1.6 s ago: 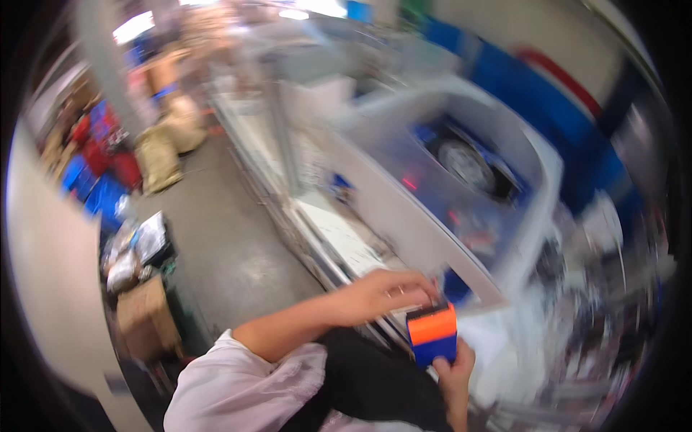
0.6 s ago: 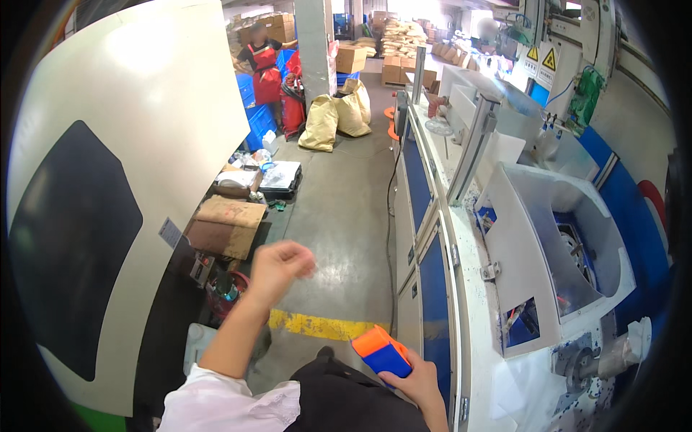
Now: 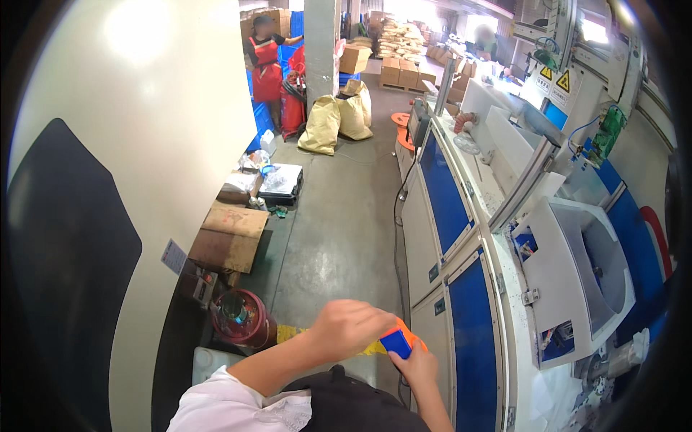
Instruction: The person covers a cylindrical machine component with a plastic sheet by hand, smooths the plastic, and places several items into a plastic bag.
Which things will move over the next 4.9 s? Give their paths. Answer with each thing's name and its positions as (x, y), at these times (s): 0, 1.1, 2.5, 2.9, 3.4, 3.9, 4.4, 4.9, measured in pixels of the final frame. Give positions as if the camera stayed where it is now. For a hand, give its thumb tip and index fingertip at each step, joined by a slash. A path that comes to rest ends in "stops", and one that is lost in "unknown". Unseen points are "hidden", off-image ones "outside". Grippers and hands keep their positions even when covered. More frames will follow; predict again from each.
orange and blue tape dispenser: (401, 340) (551, 429) stops
strip of clear tape: hidden hidden (313, 297) (332, 265) (355, 300) (368, 319) (359, 324) (488, 344)
left hand: (385, 323)/(388, 318) (385, 295)/(384, 290) (274, 265)/(275, 266) (289, 246)/(290, 244) (327, 249)/(329, 248) (341, 305)/(340, 305) (346, 294)/(345, 293) (490, 286)/(491, 284)
right hand: (392, 357)/(412, 350) (511, 381)/(534, 366) (355, 324)/(356, 322) (375, 284)/(374, 284) (396, 275)/(395, 276) (391, 327)/(390, 328) (379, 349)/(376, 350) (482, 394)/(485, 390)

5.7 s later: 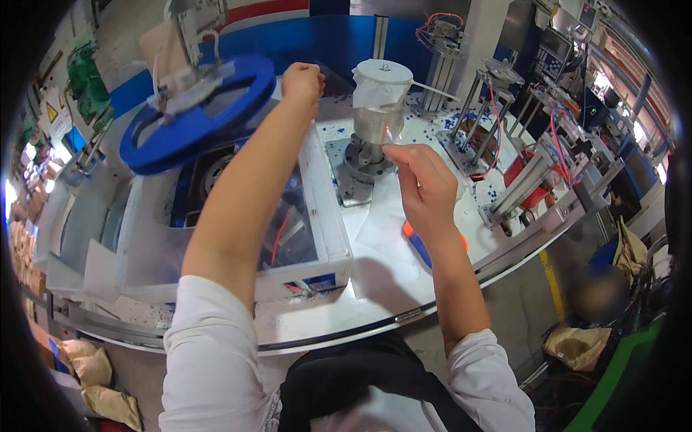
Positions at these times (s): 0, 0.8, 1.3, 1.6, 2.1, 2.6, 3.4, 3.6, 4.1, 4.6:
strip of clear tape: (355, 113) (341, 71) (340, 88) (337, 92) (334, 96) (344, 95) (381, 102) (381, 100) hidden hidden
thin white plastic strip: (435, 91) (435, 91) (435, 91) (435, 91) (435, 91) (435, 91) (435, 91) (435, 91) (435, 57) (337, 124)
left hand: (319, 68)/(320, 68) (367, 45)/(368, 48) (370, 58)/(371, 61) (372, 66)/(373, 69) (374, 75)/(377, 75) (339, 77)/(338, 73) (388, 96)/(334, 57) (385, 96)/(328, 61) (389, 102)/(346, 65) (387, 100)/(372, 76)
right hand: (404, 167)/(392, 152) (319, 110)/(326, 85) (319, 132)/(329, 99) (319, 137)/(330, 102) (325, 132)/(330, 105) (355, 117)/(355, 108) (389, 103)/(392, 104) (381, 103)/(397, 102) (416, 57)/(406, 64) (316, 110)/(311, 98)

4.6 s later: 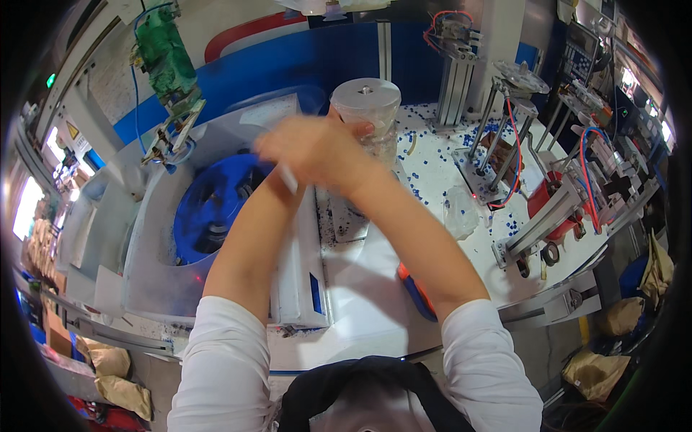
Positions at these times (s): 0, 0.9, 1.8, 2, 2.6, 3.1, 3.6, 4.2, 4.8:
crumpled clear plastic sheet: (461, 212) (461, 212) (461, 212) (463, 215) (470, 225) (450, 198) outside outside (118, 415)
left hand: (376, 128)/(367, 96) (319, 81)/(351, 83) (383, 126)/(326, 89) (370, 120)/(322, 88) (357, 142)/(335, 85) (252, 369)/(247, 305) outside/(203, 420) outside (116, 417)/(110, 414)
right hand: (278, 156)/(269, 144) (438, 90)/(419, 87) (371, 125)/(394, 91) (382, 123)/(386, 95) (453, 191)/(459, 191) (439, 250)/(458, 209) outside outside (109, 406)/(112, 410)

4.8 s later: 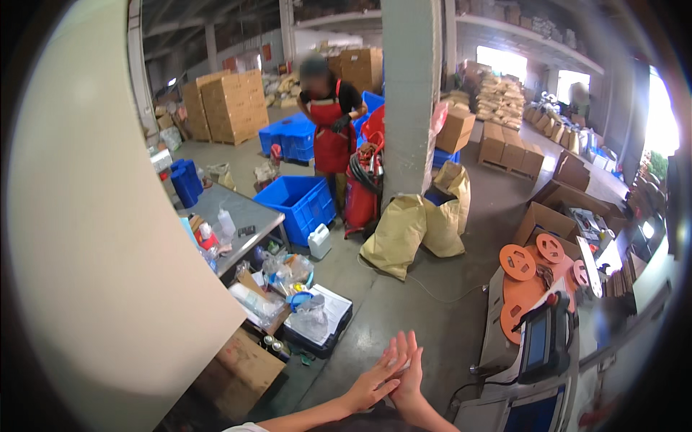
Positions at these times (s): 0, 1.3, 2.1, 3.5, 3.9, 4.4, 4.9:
crumpled clear plastic sheet: (398, 369) (432, 189) (414, 198) hidden hidden hidden hidden
yellow woven sack with plastic liner: (396, 237) (396, 237) (396, 237) (395, 233) (391, 219) (392, 221) (391, 227)
left hand: (398, 383)/(404, 358) (405, 208)/(399, 212) (397, 245)/(394, 251) (388, 244)/(386, 248) (388, 245)/(386, 249) (388, 247)/(386, 250) (389, 250)/(388, 256)
right hand: (420, 353)/(406, 337) (433, 197)/(434, 200) (414, 206)/(417, 205) (417, 219)/(418, 222) (405, 201)/(405, 197) (400, 199)/(401, 200) (397, 205)/(397, 207)

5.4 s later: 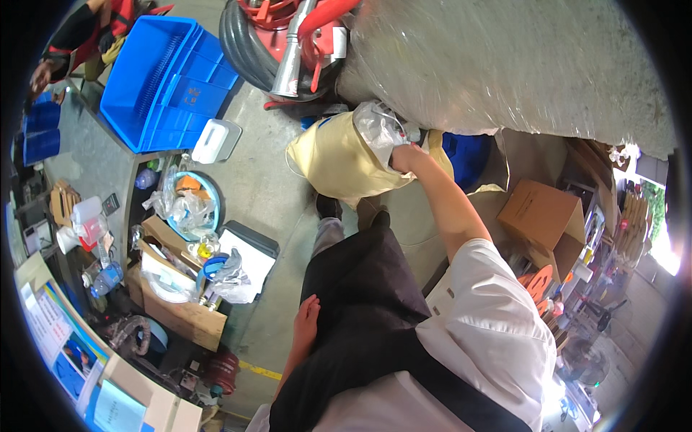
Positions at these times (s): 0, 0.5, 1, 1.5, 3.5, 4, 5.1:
yellow woven sack with plastic liner: (346, 152) (353, 164) (364, 176) (359, 184) (360, 169) (360, 169) hidden
left hand: (314, 306)/(314, 298) (349, 198)/(328, 189) (353, 209)/(344, 193) (344, 237)/(342, 225) (328, 234)/(325, 209) (434, 213)/(437, 194) (555, 172)/(555, 169)
right hand: (395, 167)/(398, 167) (372, 212)/(375, 209) (418, 173)/(422, 172) (415, 159)/(421, 163) (426, 324)/(419, 306) (431, 301)/(429, 296) (521, 263)/(517, 262)

